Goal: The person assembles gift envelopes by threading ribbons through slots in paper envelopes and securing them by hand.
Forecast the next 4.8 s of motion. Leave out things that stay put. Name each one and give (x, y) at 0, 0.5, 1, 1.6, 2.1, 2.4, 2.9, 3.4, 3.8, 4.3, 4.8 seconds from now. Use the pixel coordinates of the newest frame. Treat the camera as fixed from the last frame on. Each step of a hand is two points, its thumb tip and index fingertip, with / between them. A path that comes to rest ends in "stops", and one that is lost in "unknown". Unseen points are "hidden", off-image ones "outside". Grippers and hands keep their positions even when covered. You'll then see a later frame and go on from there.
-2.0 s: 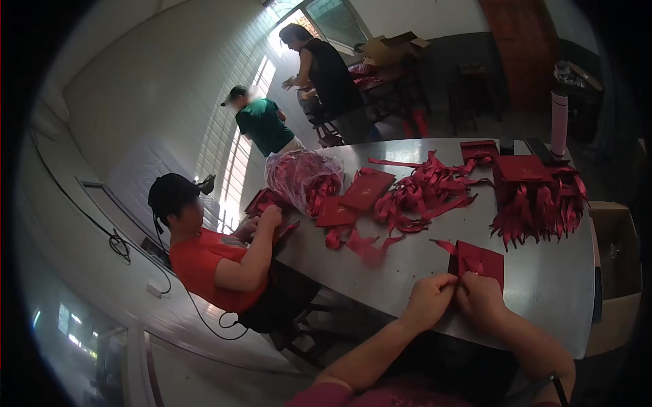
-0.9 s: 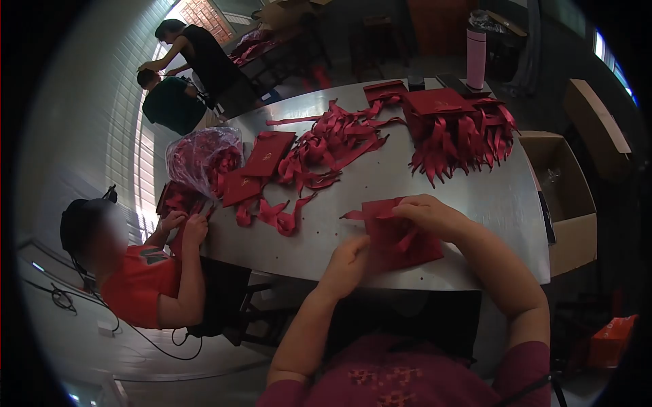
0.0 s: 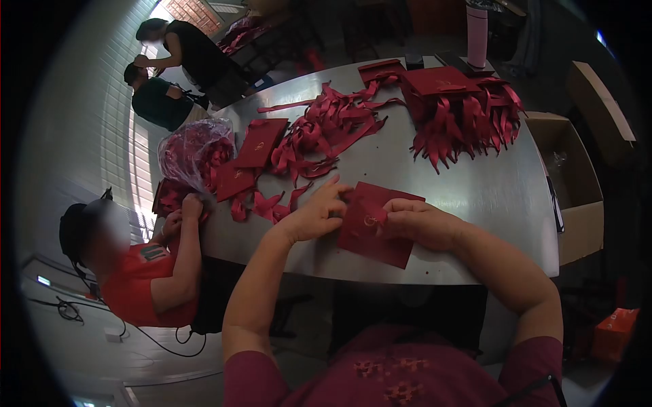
red paper gift envelope with gold logo: (379, 225) (377, 222) (376, 221) (377, 222) (375, 215) (365, 203) (399, 228) (400, 228) (395, 216) stops
red satin ribbon: (375, 219) (364, 214) (350, 209) (331, 205) (323, 199) (322, 175) (331, 216) (337, 229) (337, 229) (324, 238) (327, 236)
left hand: (338, 220)/(338, 218) (328, 213)/(329, 210) (326, 201)/(326, 200) (308, 197)/(308, 198) (299, 200)/(303, 200) (298, 168)/(309, 167) (300, 213)/(305, 212) (309, 228)/(314, 231) (304, 229)/(308, 228) (362, 220)/(360, 210) (364, 223)/(362, 215)
right hand: (389, 216)/(383, 219) (387, 212)/(375, 210) (389, 209)/(376, 203) (388, 212)/(379, 203) (375, 257)/(373, 213) (389, 222)/(383, 198) (406, 194)/(386, 191) (400, 197)/(382, 193) (406, 197)/(394, 173) (402, 199)/(395, 183) (314, 164)/(316, 161)

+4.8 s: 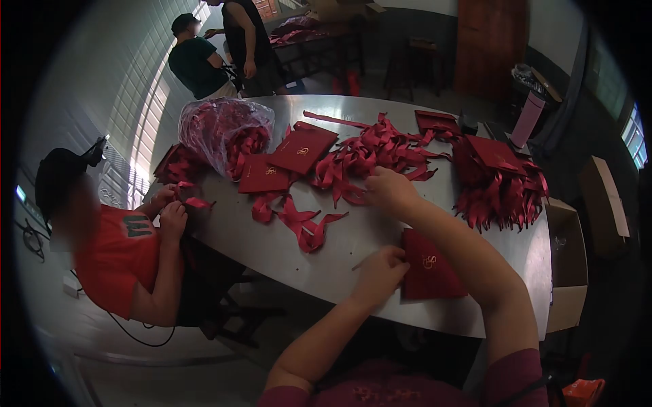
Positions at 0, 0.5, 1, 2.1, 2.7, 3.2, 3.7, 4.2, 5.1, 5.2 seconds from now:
red paper gift envelope with gold logo: (432, 267) (429, 259) (440, 263) (443, 263) (443, 265) (451, 257) (456, 260) (450, 270) (466, 253) (468, 252)
red satin ribbon: (357, 267) (350, 265) (376, 239) (398, 238) (397, 239) (405, 238) (408, 238) (401, 242) (413, 238) (410, 237)
red satin ribbon: (359, 193) (431, 201) (506, 233) (509, 296) (515, 294) (515, 295) (513, 297) (517, 295) (511, 298) (512, 298)
left hand: (406, 265)/(402, 257) (400, 264)/(403, 254) (410, 260)/(414, 248) (425, 248)/(426, 244) (423, 251)/(429, 242) (427, 252)/(435, 241) (436, 257)/(439, 245) (428, 258)/(433, 247) (440, 255)/(436, 253) (443, 257)/(439, 253)
right hand: (370, 193)/(371, 190) (470, 206)/(463, 198) (511, 240)/(512, 234) (448, 261)/(447, 261) (449, 263)/(448, 261) (453, 260)/(454, 254) (450, 264)/(453, 258) (451, 260)/(453, 261) (455, 260)/(460, 259) (456, 260)/(461, 259)

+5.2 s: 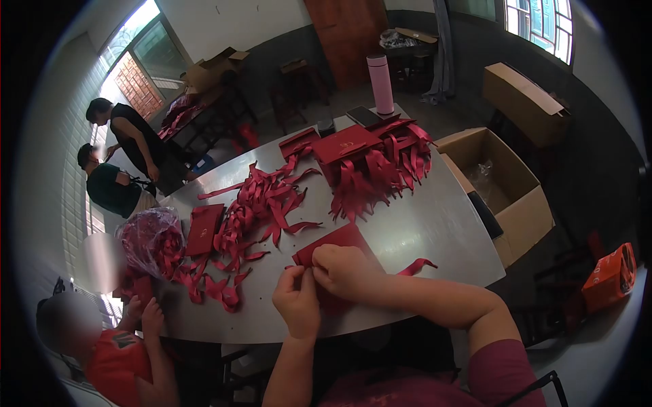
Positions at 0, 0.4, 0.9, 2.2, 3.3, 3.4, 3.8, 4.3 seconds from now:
red paper gift envelope with gold logo: (331, 254) (340, 276) (343, 283) (344, 290) (335, 283) (337, 282) (347, 281) (342, 279)
red satin ribbon: (286, 265) (283, 266) (278, 271) hidden (290, 278) (293, 275) (301, 272) hidden
red satin ribbon: (413, 268) (423, 260) (424, 256) (319, 283) (316, 273) (319, 276) (316, 254) (357, 211)
left hand: (310, 270)/(307, 268) (309, 270)/(308, 261) (315, 274)/(317, 271) (291, 292)/(288, 290) (292, 302)/(303, 306) (297, 304)/(303, 309) (319, 301)/(313, 298) (316, 302)/(308, 301)
right hand: (316, 269)/(323, 265) (321, 263)/(320, 259) (324, 272)/(319, 271) (331, 274)/(325, 272) (330, 277)/(314, 262) (321, 282)/(311, 271) (330, 254)/(331, 246) (359, 213)/(353, 212)

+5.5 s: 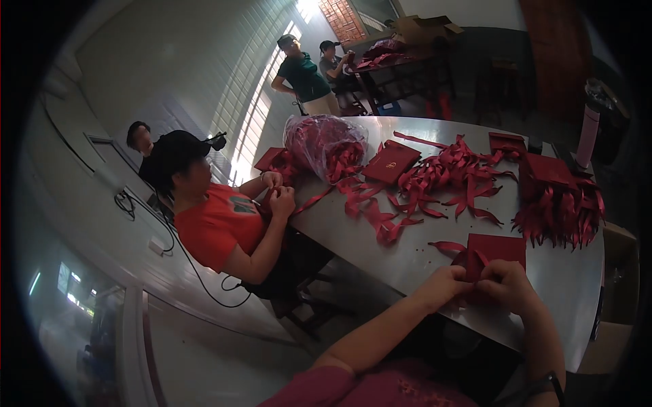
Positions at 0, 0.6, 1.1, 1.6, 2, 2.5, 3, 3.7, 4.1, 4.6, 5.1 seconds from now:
red paper gift envelope with gold logo: (495, 259) (463, 240) (520, 279) (509, 263) (475, 247) (480, 225) (423, 217) (486, 228) (509, 254) (496, 237) (496, 242)
red satin ribbon: hidden hidden hidden (477, 240) hidden hidden hidden (447, 223) (455, 225) (465, 227) (465, 233)
red satin ribbon: (469, 260) (441, 197) (536, 229) (502, 244) (464, 228) (466, 224) (483, 224) (509, 224) (531, 237) (485, 235) (485, 243)
left hand: (470, 286)/(472, 286) (453, 256)/(457, 253) (490, 287)/(491, 286) (479, 268)/(480, 269) (453, 263)/(450, 259) (455, 251)/(455, 247) (425, 230)/(423, 229) (455, 242)/(455, 245) (480, 253)/(477, 258) (475, 245)/(474, 252) (474, 257)/(474, 258)
right hand: (482, 286)/(481, 283) (431, 176)/(432, 172) (547, 202)/(548, 201) (517, 253)/(514, 251) (475, 229)/(473, 232) (465, 233)/(466, 229) (400, 195)/(398, 191) (530, 209)/(524, 207) (543, 224)/(539, 224) (486, 261)/(489, 261) (489, 264)/(492, 265)

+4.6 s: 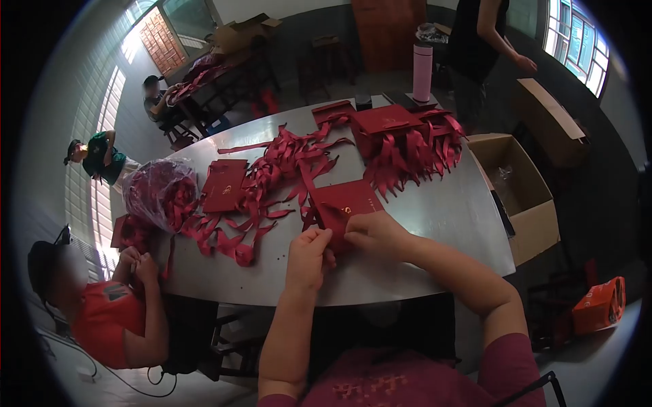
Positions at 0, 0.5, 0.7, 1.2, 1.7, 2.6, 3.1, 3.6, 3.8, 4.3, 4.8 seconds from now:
red paper gift envelope with gold logo: (346, 211) (351, 214) (350, 214) (356, 217) (359, 215) (360, 218) (363, 223) (357, 231) (359, 232) (359, 232) (350, 232)
red satin ribbon: (309, 218) (313, 221) (313, 220) (317, 217) (319, 212) (315, 215) (324, 228) (317, 233) (317, 234) (317, 234) (310, 242)
red satin ribbon: (334, 214) (339, 221) (339, 219) (341, 222) (345, 218) (342, 220) (345, 229) (350, 226) (352, 228) (369, 223) (329, 250)
left hand: (328, 229)/(330, 236) (335, 239)/(336, 240) (337, 243)/(334, 238) (335, 245)/(333, 239) (339, 243)/(338, 236) (344, 244)/(343, 238) (343, 253)/(347, 251) (338, 258)/(344, 254) (340, 259)/(344, 254) (339, 258)/(340, 260) (300, 262)/(298, 263)
right hand: (348, 237)/(352, 236) (355, 238)/(358, 237) (354, 236)/(358, 236) (354, 241)/(359, 240) (353, 239)/(358, 240) (353, 239)/(359, 240) (350, 247)/(357, 249) (359, 212)/(357, 212) (357, 228)/(355, 227) (365, 206)/(362, 208) (358, 218)/(353, 211)

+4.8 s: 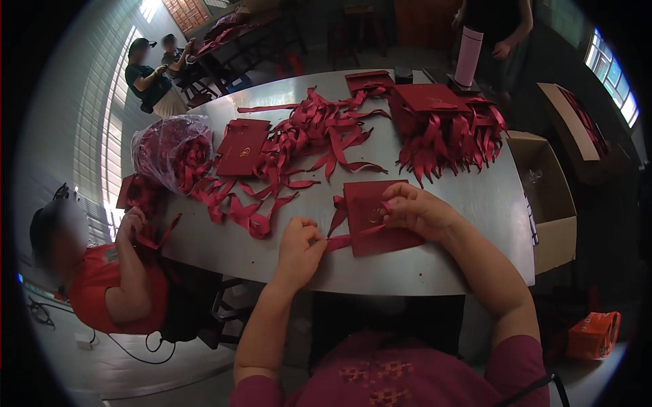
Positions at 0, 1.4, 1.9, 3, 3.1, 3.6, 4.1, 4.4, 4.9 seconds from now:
red paper gift envelope with gold logo: (383, 217) (377, 218) (377, 219) (340, 173) (345, 179) (365, 193) (351, 193) (359, 185) (359, 188)
red satin ribbon: (335, 221) (325, 219) (318, 219) hidden hidden hidden hidden hidden hidden
red satin ribbon: (357, 234) (349, 211) (339, 219) (364, 239) (354, 269) (347, 265) (363, 250) (372, 245) (366, 240)
left hand: (322, 243)/(320, 243) (310, 221)/(309, 220) (293, 215)/(291, 213) (241, 155)/(289, 159) (271, 178)/(312, 173) (333, 236)/(335, 209) (376, 261)/(372, 236) (386, 250)/(390, 246) (392, 245)/(399, 245)
right hand: (394, 203)/(388, 193) (390, 204)/(377, 194) (392, 201)/(380, 192) (416, 185)/(404, 183) (411, 203)/(397, 199) (397, 213)/(400, 178) (392, 205)/(391, 182) (391, 198)/(391, 175) (392, 199)/(393, 177)

